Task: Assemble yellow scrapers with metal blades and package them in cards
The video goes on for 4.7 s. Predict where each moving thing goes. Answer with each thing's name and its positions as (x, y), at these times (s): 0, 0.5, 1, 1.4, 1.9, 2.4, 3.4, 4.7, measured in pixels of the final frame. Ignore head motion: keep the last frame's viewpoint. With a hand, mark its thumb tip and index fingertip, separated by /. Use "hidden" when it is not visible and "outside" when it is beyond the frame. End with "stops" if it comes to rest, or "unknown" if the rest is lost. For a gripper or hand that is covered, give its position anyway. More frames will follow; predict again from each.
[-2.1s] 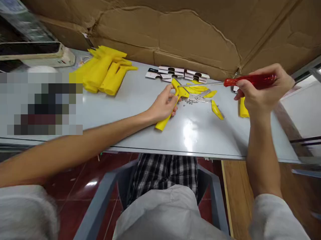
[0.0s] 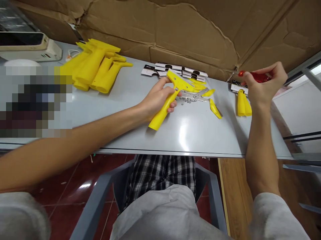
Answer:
red-handled screwdriver: (229, 90) (228, 93) (223, 99) (226, 94) stops
assembled yellow scraper: (170, 101) (170, 102) (171, 102) (181, 99) (193, 94) (192, 94) (191, 102) (208, 87)
black and white packaging card: (149, 71) (149, 71) (149, 71) (149, 71) hidden hidden (187, 86) (186, 103)
left hand: (179, 92)/(178, 82) (178, 93)/(177, 84) (179, 94)/(179, 88) (187, 92)/(180, 83) (156, 65)/(152, 58) unknown

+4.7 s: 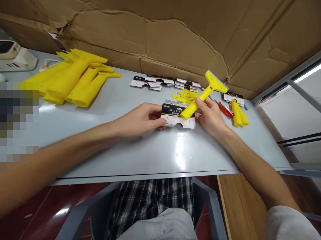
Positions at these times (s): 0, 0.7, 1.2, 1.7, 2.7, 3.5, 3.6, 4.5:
assembled yellow scraper: (202, 98) (201, 99) (194, 112) (191, 109) (165, 124) (181, 130) (182, 128) (184, 140)
black and white packaging card: (178, 116) (178, 114) (181, 121) (180, 117) (181, 101) (172, 106) (171, 105) (178, 116)
left hand: (172, 124)/(171, 123) (177, 119)/(174, 113) (184, 128)/(177, 116) (181, 132)/(172, 115) (179, 123)/(164, 95) (173, 108)/(161, 105) (171, 109)/(160, 103) (175, 121)/(173, 118)
right hand: (195, 95)/(192, 99) (189, 102)/(186, 102) (175, 122)/(176, 112) (214, 85)/(209, 95) (189, 106)/(197, 107) (174, 131)/(183, 100) (174, 129)/(183, 100) (178, 130)/(178, 125)

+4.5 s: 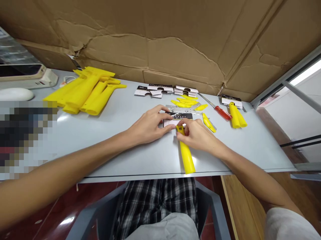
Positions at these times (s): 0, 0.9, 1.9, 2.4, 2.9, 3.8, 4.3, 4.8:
assembled yellow scraper: (184, 142) (180, 136) (180, 136) (185, 139) (236, 110) (233, 110) (233, 111) (237, 111)
black and white packaging card: (178, 120) (180, 118) (180, 118) (180, 118) (232, 94) (229, 100) (230, 99) (232, 100)
yellow scraper handle: (85, 88) (85, 88) (85, 88) (85, 88) (85, 88) (85, 88) (92, 81) (86, 79)
left hand: (175, 125)/(174, 122) (160, 145)/(161, 128) (162, 142)/(159, 125) (161, 141)/(161, 127) (119, 129)/(123, 122) (91, 108)/(87, 103) (94, 88)/(81, 82) (95, 91)/(77, 80)
right hand: (178, 133)/(178, 129) (188, 147)/(195, 128) (186, 126)/(189, 122) (184, 127)/(183, 121) (235, 100)/(237, 94) (231, 102)/(234, 99) (233, 103)/(235, 100) (236, 102)/(238, 99)

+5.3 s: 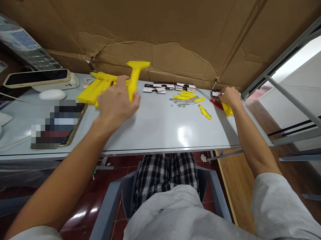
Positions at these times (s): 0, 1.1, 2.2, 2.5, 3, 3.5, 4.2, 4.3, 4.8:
yellow scraper handle: (133, 83) (174, 115) (176, 128) (176, 128) (176, 127) (176, 128) (172, 125) stops
metal scraper blade: hidden hidden (191, 100) (190, 101) (188, 95) (182, 100) (178, 100) stops
left hand: (136, 93)/(126, 79) (174, 94)/(174, 93) (179, 109)/(178, 105) (179, 109)/(178, 105) (178, 109)/(177, 104) (177, 109)/(177, 104) (173, 105)/(175, 102) stops
right hand: (220, 96)/(222, 93) (182, 98)/(182, 97) (197, 101)/(193, 100) (195, 101)/(192, 101) (187, 96)/(189, 99) (179, 102)/(180, 104) (182, 97)/(186, 101) (183, 96)/(187, 102) (185, 99)/(187, 103)

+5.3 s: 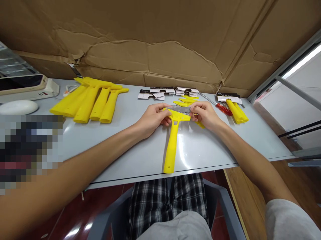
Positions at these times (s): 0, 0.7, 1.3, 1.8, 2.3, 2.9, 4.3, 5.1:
yellow scraper handle: (173, 138) (173, 138) (175, 136) (179, 135) (176, 136) (177, 135) (177, 140) (186, 138)
metal scraper blade: (179, 109) (179, 108) (179, 106) (175, 108) (176, 109) (179, 108) (182, 113) (194, 100)
left hand: (173, 115)/(174, 110) (173, 114)/(176, 110) (174, 113)/(173, 107) (174, 111)/(173, 108) (172, 110)/(173, 107) (172, 111)/(174, 109) (176, 111)/(174, 112) (182, 115)/(178, 115)
right hand: (189, 110)/(190, 113) (189, 108)/(193, 111) (189, 106)/(195, 112) (186, 109)/(191, 116) (184, 108)/(194, 117) (183, 106)/(183, 108) (184, 112)/(182, 111) (189, 102)/(194, 105)

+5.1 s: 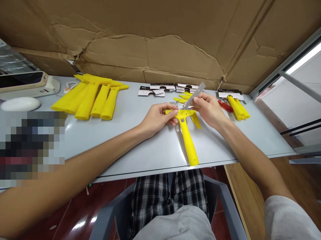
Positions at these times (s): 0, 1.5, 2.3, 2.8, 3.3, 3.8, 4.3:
metal scraper blade: (194, 96) (179, 106) (176, 108) (178, 105) stops
left hand: (183, 112)/(179, 111) (182, 116)/(175, 106) (178, 110)/(174, 101) (173, 106)/(167, 98) (168, 104)/(163, 97) stops
right hand: (190, 98)/(194, 101) (187, 97)/(192, 103) (184, 102)/(190, 106) (181, 105)/(186, 108) (184, 106)/(189, 107) (182, 105)/(189, 108) (182, 104)/(186, 108)

